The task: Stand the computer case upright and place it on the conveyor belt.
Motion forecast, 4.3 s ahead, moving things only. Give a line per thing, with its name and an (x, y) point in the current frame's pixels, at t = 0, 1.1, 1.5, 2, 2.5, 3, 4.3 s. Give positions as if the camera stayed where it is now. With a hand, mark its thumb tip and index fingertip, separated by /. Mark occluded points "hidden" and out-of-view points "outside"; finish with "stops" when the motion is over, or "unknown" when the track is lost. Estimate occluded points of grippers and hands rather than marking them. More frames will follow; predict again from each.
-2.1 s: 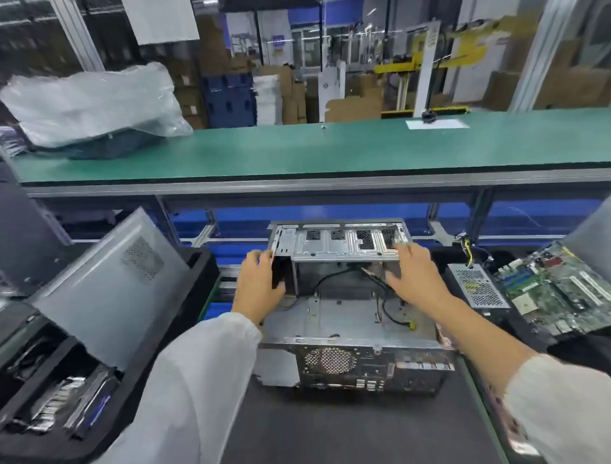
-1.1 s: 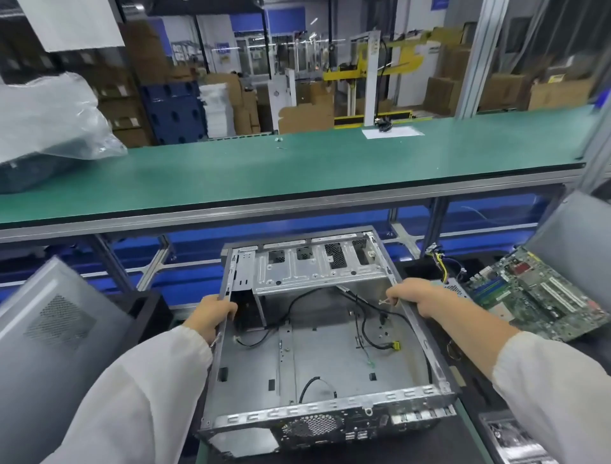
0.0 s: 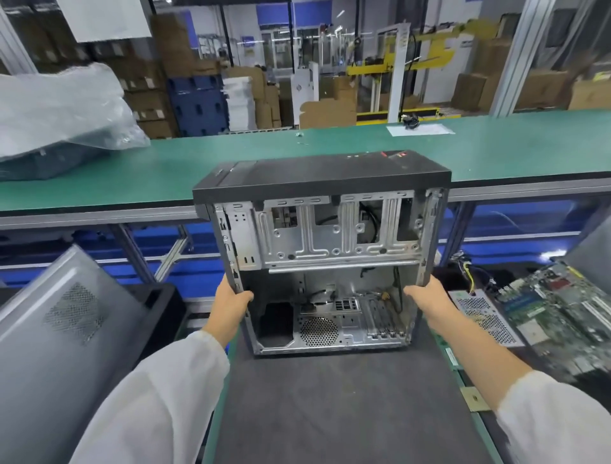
orange and black screwdriver: hidden hidden outside outside outside outside (483, 309)
gray power supply unit: (487, 319) (487, 319) (487, 319) (487, 319) (487, 319) (487, 319) (465, 324)
left hand: (249, 298)/(249, 273) (243, 353)/(251, 361) outside outside outside outside (465, 357)/(473, 338)
right hand: (405, 290)/(404, 279) (301, 367)/(300, 362) outside outside outside outside (456, 318)/(485, 313)

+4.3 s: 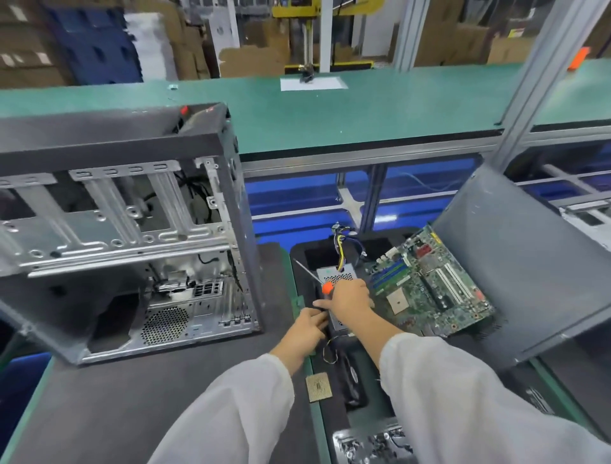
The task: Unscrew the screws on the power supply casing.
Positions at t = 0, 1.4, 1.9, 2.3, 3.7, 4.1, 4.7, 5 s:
orange and black screwdriver: (331, 291) (311, 409) outside outside outside (206, 451) (102, 437) (29, 445)
gray power supply unit: (339, 298) (253, 389) outside outside outside outside outside outside
left hand: (317, 342)/(326, 320) (214, 370)/(253, 361) (117, 408)/(188, 417) (93, 444)/(101, 442) (96, 448)/(92, 392) outside/(116, 446) (117, 434)/(126, 425) (109, 443)/(122, 428)
right hand: (316, 299)/(350, 289) (289, 354)/(310, 370) (120, 448)/(161, 446) outside (191, 441)/(213, 437) (206, 416)/(227, 416) (149, 405)/(156, 377) (103, 378)/(118, 360)

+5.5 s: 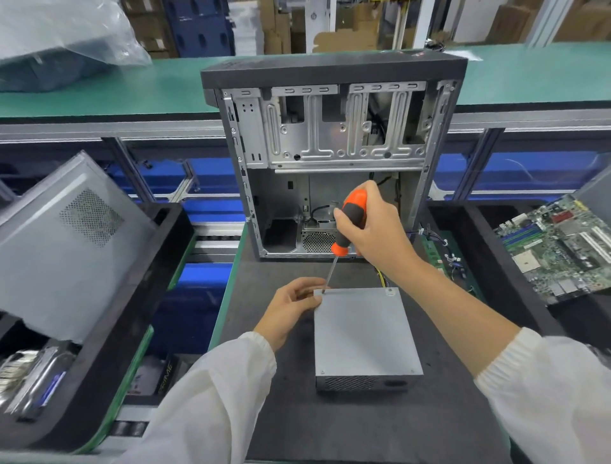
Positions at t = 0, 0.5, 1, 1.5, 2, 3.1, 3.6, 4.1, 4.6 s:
orange and black screwdriver: (345, 236) (341, 235) (341, 237) (331, 238) (326, 243) (325, 238) stops
left hand: (322, 299)/(327, 283) (321, 299)/(328, 286) (320, 299)/(329, 288) (321, 299)/(329, 285) (325, 268)/(336, 260) (328, 254)/(337, 254) stops
right hand: (333, 210)/(350, 202) (327, 212)/(345, 197) (327, 213)/(345, 197) (312, 220)/(332, 203) (333, 236)/(315, 227) (313, 219)/(323, 214) (297, 230)/(324, 204) (317, 213)/(323, 207) (298, 221)/(327, 205)

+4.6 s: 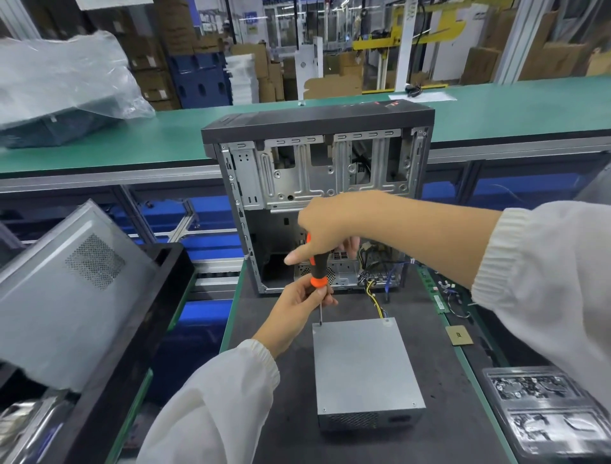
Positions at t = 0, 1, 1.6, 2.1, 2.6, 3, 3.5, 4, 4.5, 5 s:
orange and black screwdriver: (319, 272) (324, 270) (337, 259) (400, 254) (409, 264) (408, 267) (403, 270) (403, 270) (409, 271) (409, 268)
left hand: (326, 288)/(332, 291) (321, 327)/(324, 322) (310, 302)/(312, 301) (374, 310)/(379, 311) (398, 328)/(389, 306) (393, 321)/(390, 311) (391, 318)/(393, 309) (392, 318)/(394, 310) (390, 318)/(396, 309) (390, 309)/(395, 306)
right hand: (292, 259)/(319, 242) (336, 251)/(315, 260) (341, 246)/(328, 247) (382, 217)/(407, 233) (395, 228)/(419, 244) (395, 232)/(414, 246) (382, 242)/(407, 250) (381, 245)/(410, 250) (395, 252)/(404, 238) (397, 244)/(407, 234)

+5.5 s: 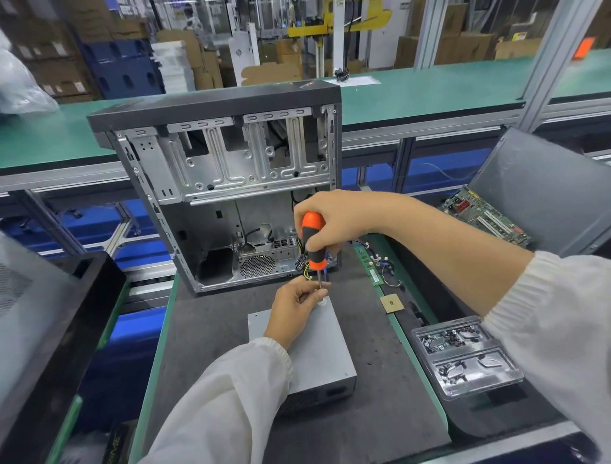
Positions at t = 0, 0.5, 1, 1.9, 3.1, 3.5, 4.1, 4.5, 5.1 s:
orange and black screwdriver: (317, 255) (327, 250) (322, 251) (329, 250) (327, 246) (325, 245) (323, 244) (326, 247) (317, 246)
right hand: (300, 244)/(304, 234) (309, 222)/(322, 221) (300, 223)/(317, 222) (298, 221)/(336, 217) (296, 234)/(314, 211) (309, 243)/(306, 214) (305, 217)/(333, 210) (298, 228)/(331, 215) (322, 228)/(303, 229)

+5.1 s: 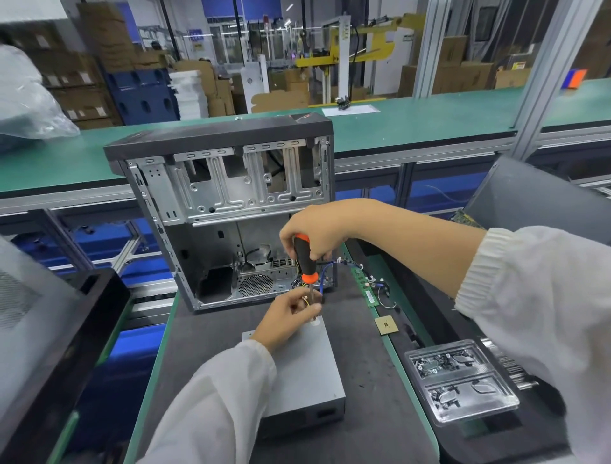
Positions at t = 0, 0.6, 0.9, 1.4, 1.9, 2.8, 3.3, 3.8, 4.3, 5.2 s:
orange and black screwdriver: (307, 268) (312, 267) (319, 263) (306, 268) (317, 306) (342, 336) (345, 335) (343, 337) (329, 348) (337, 343)
gray power supply unit: (298, 372) (298, 372) (298, 372) (298, 372) (298, 372) (287, 375) (286, 378) (285, 377) (281, 382) (281, 382)
left hand: (318, 305)/(321, 299) (316, 317)/(316, 313) (317, 312)/(314, 310) (284, 315)/(290, 313) (319, 361)/(334, 360) (323, 388)/(337, 384) (332, 392)/(338, 382) (334, 389)/(338, 383) (341, 380)/(346, 377) (343, 376)/(346, 379)
right hand: (313, 251)/(295, 252) (310, 251)/(298, 248) (316, 247)/(306, 242) (290, 246)/(303, 243) (297, 289)/(315, 280) (324, 313)/(344, 305) (329, 311)/(348, 299) (327, 318)/(348, 305) (333, 346)/(318, 326) (296, 335)/(347, 311)

